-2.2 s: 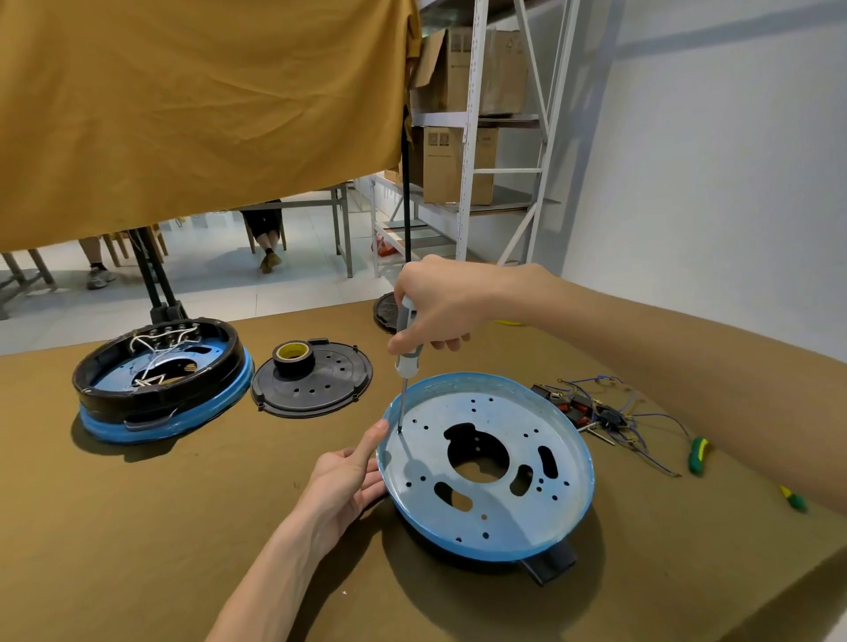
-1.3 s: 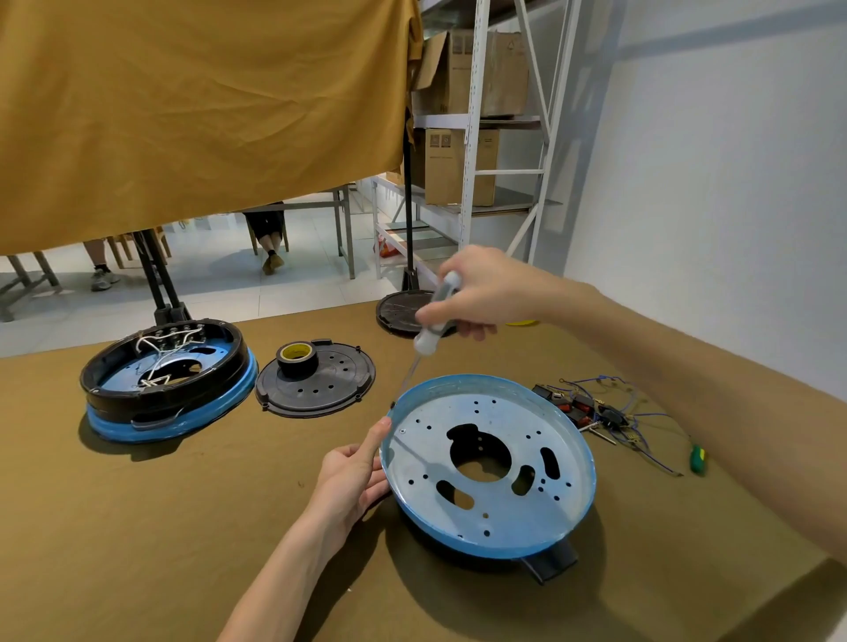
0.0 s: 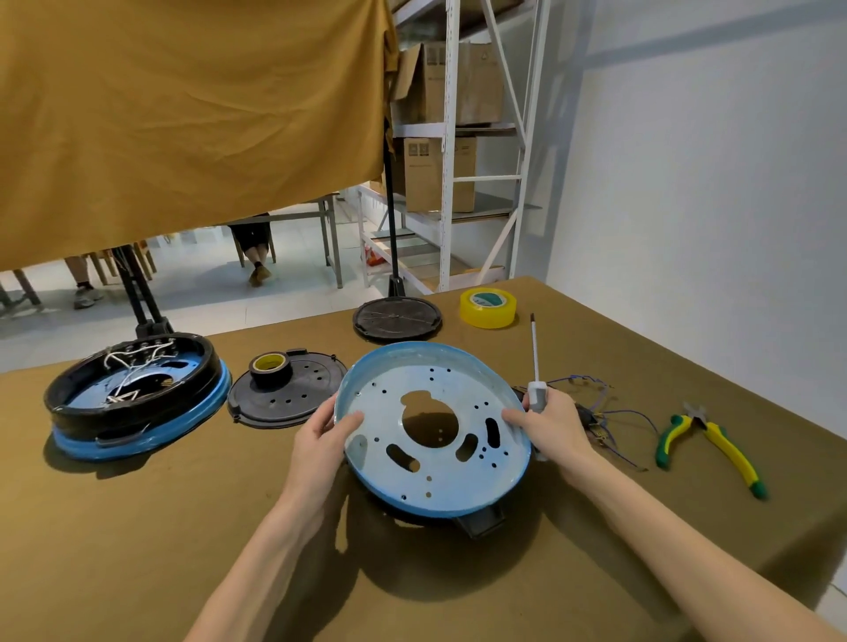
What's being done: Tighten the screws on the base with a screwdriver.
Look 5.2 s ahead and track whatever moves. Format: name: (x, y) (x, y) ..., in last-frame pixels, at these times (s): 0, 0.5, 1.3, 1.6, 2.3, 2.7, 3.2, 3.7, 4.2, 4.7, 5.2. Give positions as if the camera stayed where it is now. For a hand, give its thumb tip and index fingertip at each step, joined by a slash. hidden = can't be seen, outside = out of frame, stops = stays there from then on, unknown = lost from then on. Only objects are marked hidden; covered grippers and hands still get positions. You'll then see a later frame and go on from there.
round blue metal base with black ring: (433, 430) (397, 430) (404, 429) (405, 429) (405, 429) (402, 417) (393, 362) (393, 379) (389, 379) (403, 373) (409, 369)
gray and white screwdriver: (537, 393) (533, 427) (551, 453) stops
left hand: (357, 414)/(349, 390) (322, 441)/(318, 417) (339, 429)/(318, 404) (363, 435)/(358, 412) (421, 502)/(411, 456) (425, 486)/(409, 435) (397, 415)/(358, 357) (385, 372)/(350, 355) (384, 405)/(347, 347) (405, 402)/(365, 338) (413, 399)/(378, 329)
right hand: (507, 413)/(526, 413) (512, 431)/(536, 448) (533, 415)/(532, 409) (538, 412)/(535, 412) (511, 418)/(507, 422) (492, 432)/(481, 435) (483, 338)/(476, 339) (421, 380)/(421, 375) (386, 344)/(383, 340) (404, 340)/(401, 336) (417, 346)/(412, 346)

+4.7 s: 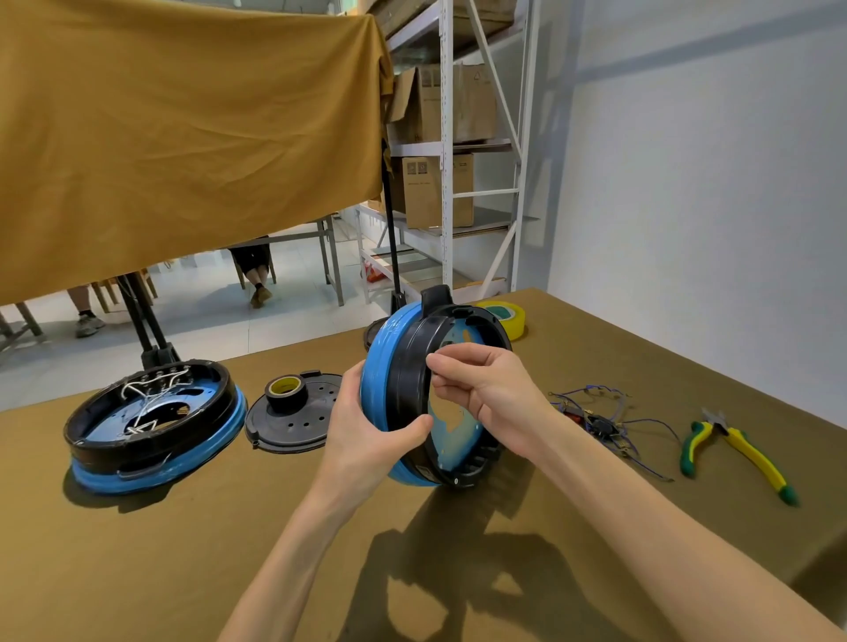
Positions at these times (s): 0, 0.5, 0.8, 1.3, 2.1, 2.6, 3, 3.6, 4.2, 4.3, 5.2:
round blue metal base with black ring: (430, 393) (436, 389) (448, 375) (440, 433) (425, 428) (416, 427) (407, 424) (445, 426) (447, 430) (450, 437) (452, 441)
left hand: (433, 422)/(391, 359) (441, 419)/(404, 350) (446, 438)/(425, 351) (475, 504)/(465, 453) (409, 459)/(409, 491) (406, 465)/(391, 488) (389, 459)/(384, 485) (405, 443)/(386, 469) (369, 420)/(373, 440) (367, 417)/(375, 441) (363, 421)/(367, 452)
right hand: (431, 360)/(427, 356) (443, 365)/(437, 365) (474, 406)/(464, 403) (504, 439)/(472, 505) (468, 450)/(442, 500) (445, 459)/(423, 504) (504, 413)/(525, 442) (493, 447)/(517, 433) (593, 434)/(579, 431) (590, 438)/(581, 429) (579, 445)/(586, 444)

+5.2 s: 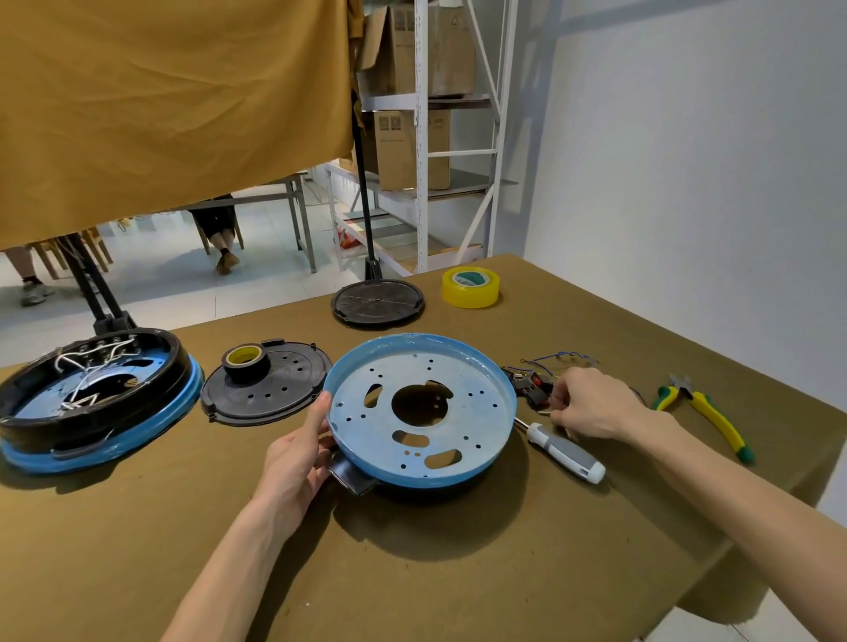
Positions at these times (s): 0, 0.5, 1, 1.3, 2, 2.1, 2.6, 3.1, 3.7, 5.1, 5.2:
round blue metal base with black ring: (421, 410) (421, 410) (429, 418) (438, 425) (444, 431) (445, 431) (444, 426) (443, 429) (446, 428) (472, 427) (472, 427)
small metal screw: hidden hidden hidden (351, 391) (353, 401) (350, 402) (344, 409) hidden hidden (381, 384) (386, 378)
left hand: (326, 391)/(332, 424) (327, 393)/(337, 421) (337, 398)/(347, 415) (342, 410)/(350, 415) (340, 423)/(350, 415) (341, 422)/(350, 414) (346, 410)/(361, 426) (347, 403)/(348, 431) (352, 409)/(357, 428) (368, 395)/(372, 387) (370, 396)/(371, 383)
right hand: (549, 412)/(556, 411) (482, 346)/(476, 345) (366, 389)/(362, 391) (360, 385)/(347, 386) (361, 384)/(348, 387) (358, 386)/(344, 388) (354, 396)/(341, 406) (360, 385)/(357, 393) (359, 389)/(351, 396) (373, 404)/(371, 404) (374, 404)/(373, 402)

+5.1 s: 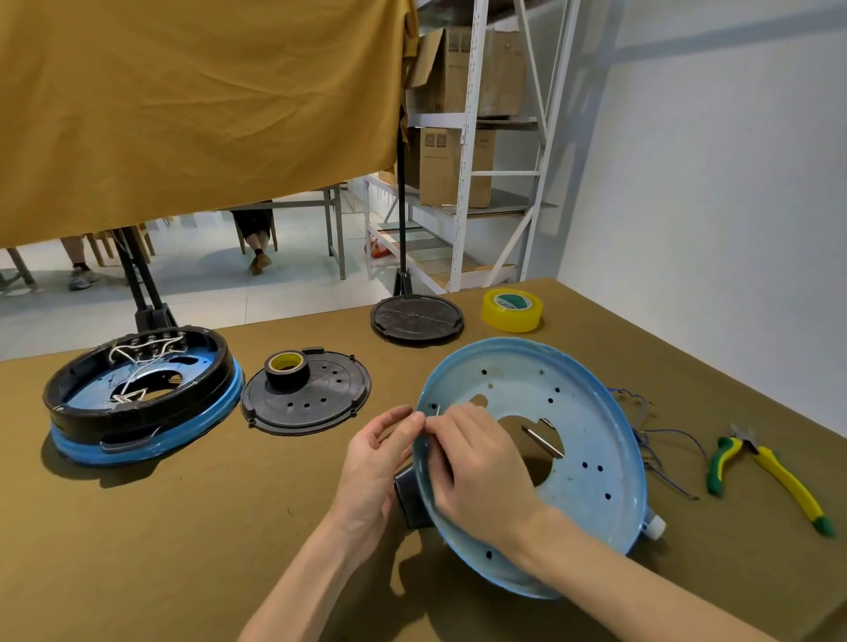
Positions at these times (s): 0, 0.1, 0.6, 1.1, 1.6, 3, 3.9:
round blue metal base with black ring: (529, 466) (529, 466) (536, 476) (544, 478) stops
small metal screw: (437, 410) (442, 405) (457, 407) (447, 434) (449, 433) hidden (453, 404)
left hand: (424, 422)/(421, 411) (426, 423)/(420, 407) (428, 440)/(430, 405) (438, 437)/(440, 390) (442, 435)/(437, 392) (448, 432)/(428, 400) (445, 434)/(429, 417)
right hand: (428, 432)/(424, 431) (429, 431)/(425, 429) (461, 416)/(453, 415) (459, 426)/(451, 425) (454, 419)/(443, 418) (455, 399)/(451, 401) (463, 393)/(453, 394)

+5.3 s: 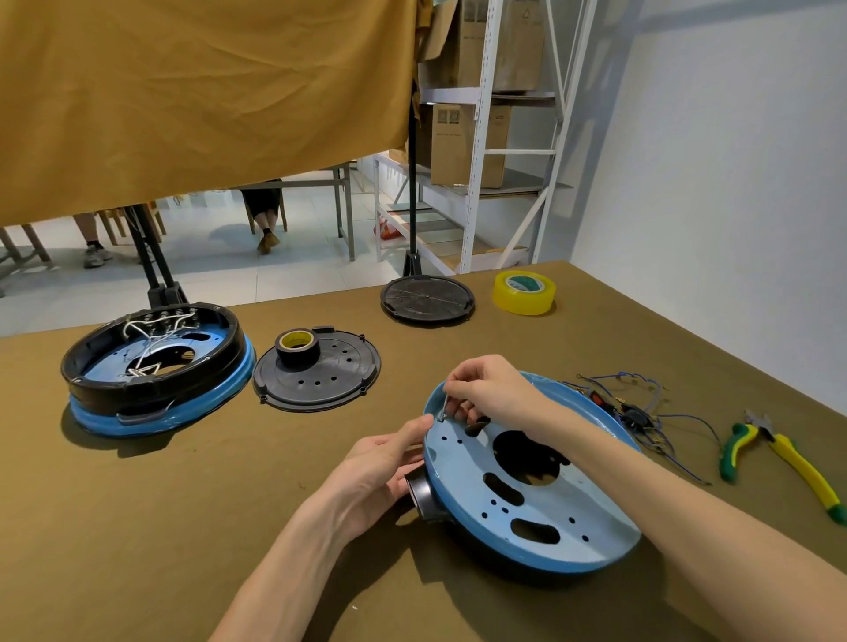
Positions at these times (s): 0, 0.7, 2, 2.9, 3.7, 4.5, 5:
right hand: (449, 387)/(444, 398) (441, 400)/(441, 402) (446, 412)/(440, 414) (449, 418)/(438, 414) (446, 416)/(437, 421) (443, 414)/(442, 421) (466, 424)/(436, 424)

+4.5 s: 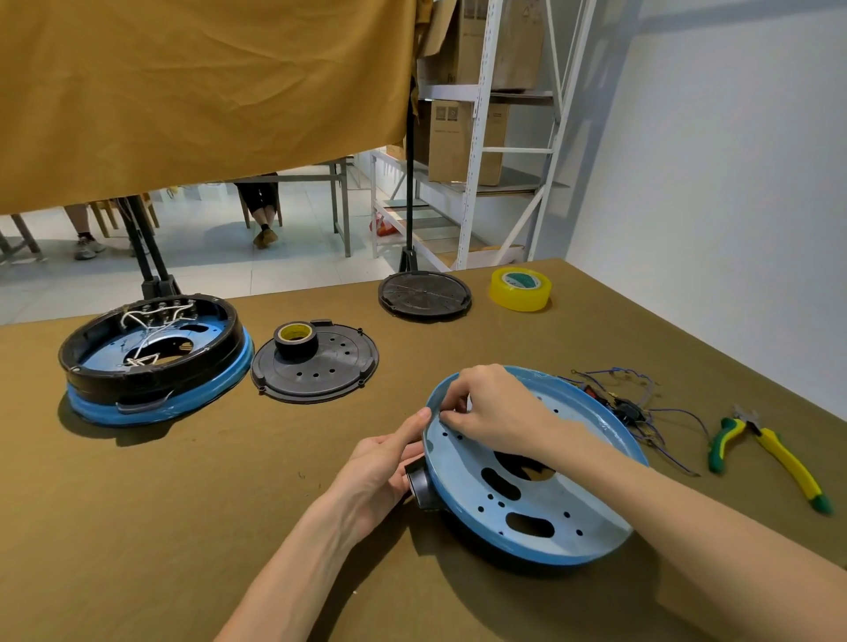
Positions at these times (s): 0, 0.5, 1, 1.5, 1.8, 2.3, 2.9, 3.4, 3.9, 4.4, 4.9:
round blue metal base with black ring: (533, 466) (532, 466) (522, 459) (506, 460) (502, 452) (504, 456) stops
gray and white screwdriver: (652, 475) (652, 475) (652, 475) (619, 429) (593, 364) (487, 329) (465, 330) (458, 333) (452, 333) (436, 330) (446, 335)
left hand: (437, 413)/(438, 435) (439, 414)/(438, 430) (431, 411)/(434, 435) (413, 430)/(403, 435) (417, 412)/(407, 424) (412, 412)/(409, 426) (414, 410)/(407, 428) (414, 411)/(402, 430) (414, 412)/(401, 428) (416, 417)/(409, 432) (418, 415)/(401, 429)
right hand: (441, 406)/(440, 413) (463, 415)/(434, 416) (604, 371)/(587, 370) (621, 426)/(622, 430) (590, 360)/(607, 347) (482, 294)/(491, 293) (459, 298)/(468, 295) (450, 298)/(459, 295) (441, 302)/(451, 293) (424, 299)/(422, 275) (422, 302)/(438, 278)

